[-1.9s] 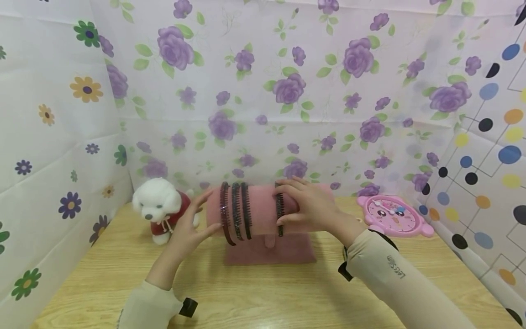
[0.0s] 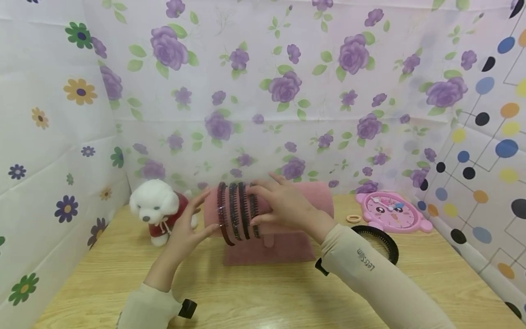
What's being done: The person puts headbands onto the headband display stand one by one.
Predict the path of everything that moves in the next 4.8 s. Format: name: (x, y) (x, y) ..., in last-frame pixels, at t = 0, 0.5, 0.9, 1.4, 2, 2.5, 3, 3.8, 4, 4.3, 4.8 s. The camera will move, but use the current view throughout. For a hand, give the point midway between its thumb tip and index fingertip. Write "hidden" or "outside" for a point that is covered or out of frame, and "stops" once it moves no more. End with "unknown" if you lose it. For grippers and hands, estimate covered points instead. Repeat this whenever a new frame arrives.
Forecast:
right hand: (246, 206) (251, 203) (264, 192) (291, 182) (321, 180) (340, 195) (353, 208) (364, 225) (366, 228) stops

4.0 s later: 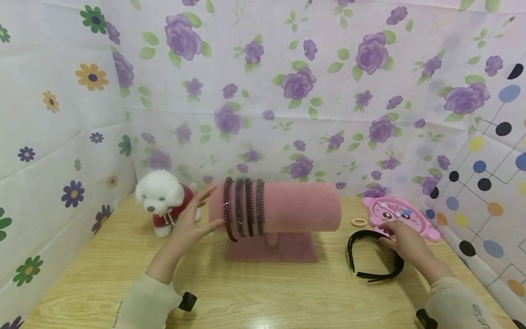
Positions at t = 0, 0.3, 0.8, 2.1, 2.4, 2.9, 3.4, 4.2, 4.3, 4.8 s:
black toothed headband: (381, 236) (381, 235) (381, 234) (379, 209) (379, 199) (372, 190) (360, 182) (345, 194) (344, 194) (338, 200)
right hand: (372, 233) (373, 236) (375, 234) (378, 213) (376, 205) (368, 195) (351, 185) (331, 183) (329, 183) (324, 184)

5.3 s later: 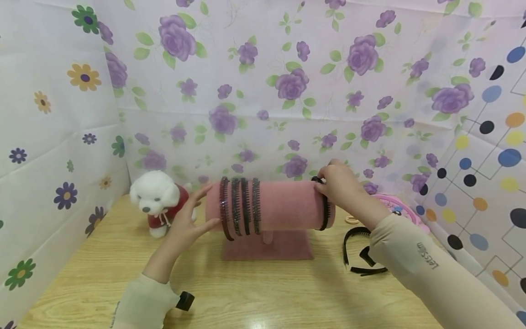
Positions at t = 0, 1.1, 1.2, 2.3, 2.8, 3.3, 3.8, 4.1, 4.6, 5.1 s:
black toothed headband: (325, 200) (323, 201) (323, 200) (318, 203) (313, 203) (308, 203) (301, 204) (297, 204) (290, 204) (283, 204)
right hand: (313, 182) (319, 189) (318, 192) (308, 199) (305, 198) (300, 198) (294, 199) (290, 199) (284, 199) (276, 199)

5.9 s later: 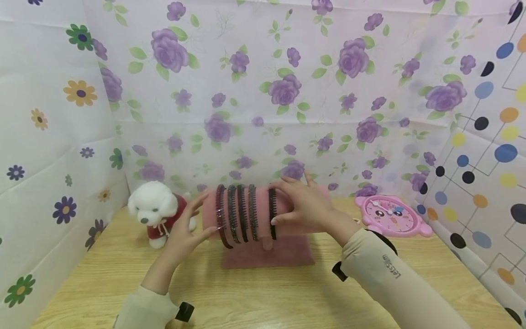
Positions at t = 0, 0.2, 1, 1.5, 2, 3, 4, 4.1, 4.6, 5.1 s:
right hand: (266, 204) (267, 204) (281, 196) (304, 185) (324, 183) (360, 215) (368, 233) stops

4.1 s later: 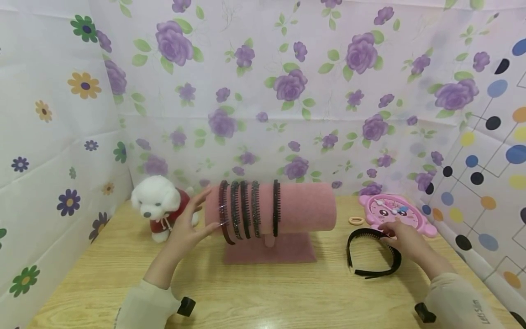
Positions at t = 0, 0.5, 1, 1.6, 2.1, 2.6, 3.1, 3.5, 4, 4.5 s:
black wide-toothed headband: (378, 233) (380, 233) (380, 231) (383, 229) (384, 229) (384, 225) (387, 220) (389, 217) (377, 200) (363, 189)
right hand: (372, 234) (375, 234) (376, 232) (378, 230) (380, 230) (378, 228) (383, 223) (381, 218) (369, 203) (353, 192)

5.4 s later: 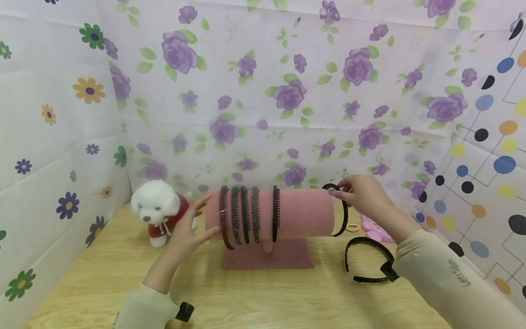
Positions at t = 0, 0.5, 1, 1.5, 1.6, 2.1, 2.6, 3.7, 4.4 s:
black wide-toothed headband: (343, 199) (336, 202) (333, 204) (331, 205) (330, 205) (330, 207) (325, 209) stops
right hand: (329, 192) (322, 190) (319, 191) (318, 194) (318, 193) (317, 193) (312, 193) (318, 199) (315, 206)

